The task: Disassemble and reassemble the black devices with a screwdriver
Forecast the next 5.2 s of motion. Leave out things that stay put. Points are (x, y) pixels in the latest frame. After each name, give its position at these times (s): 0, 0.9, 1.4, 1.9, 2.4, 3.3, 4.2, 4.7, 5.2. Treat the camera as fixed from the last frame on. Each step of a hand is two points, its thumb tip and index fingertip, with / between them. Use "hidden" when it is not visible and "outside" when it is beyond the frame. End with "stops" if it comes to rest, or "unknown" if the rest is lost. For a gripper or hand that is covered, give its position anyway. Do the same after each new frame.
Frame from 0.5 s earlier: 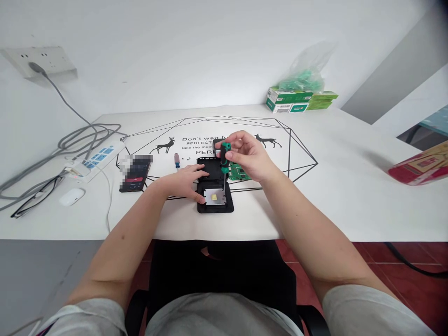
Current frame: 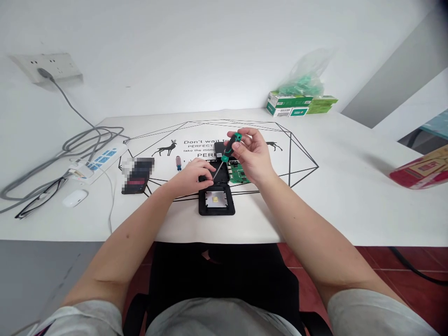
green and black screwdriver: (226, 157) (269, 163) stops
silver metal plate with yellow pad: (216, 199) (216, 199) (216, 199) (213, 200) (240, 193) (244, 193) stops
green circuit board: (239, 175) (239, 175) (239, 175) (239, 175) (239, 175) (237, 172) (208, 169) (209, 170) (214, 170)
left hand: (211, 182)/(209, 186) (184, 159)/(186, 161) (200, 168)/(200, 163) (206, 198)/(208, 171) (206, 198)/(209, 176) (208, 179)/(206, 164) (208, 177)/(201, 158) (208, 180)/(202, 156) (207, 180)/(205, 166)
right hand: (232, 144)/(239, 134) (262, 152)/(265, 147) (231, 163)/(233, 164) (218, 210)/(216, 200) (245, 201)/(243, 190) (246, 184)/(245, 184) (218, 171)/(218, 173) (212, 178)/(212, 178) (219, 179)/(225, 174)

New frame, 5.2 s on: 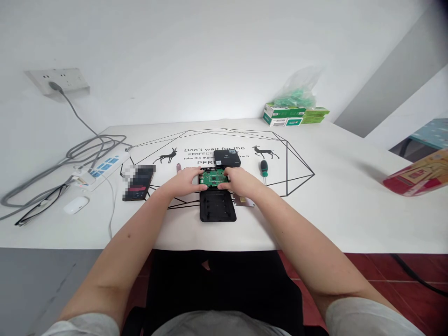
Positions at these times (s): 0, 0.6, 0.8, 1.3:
right hand: (219, 186)/(225, 181) (220, 187)/(225, 183) (220, 187)/(225, 183) (231, 195)/(234, 183)

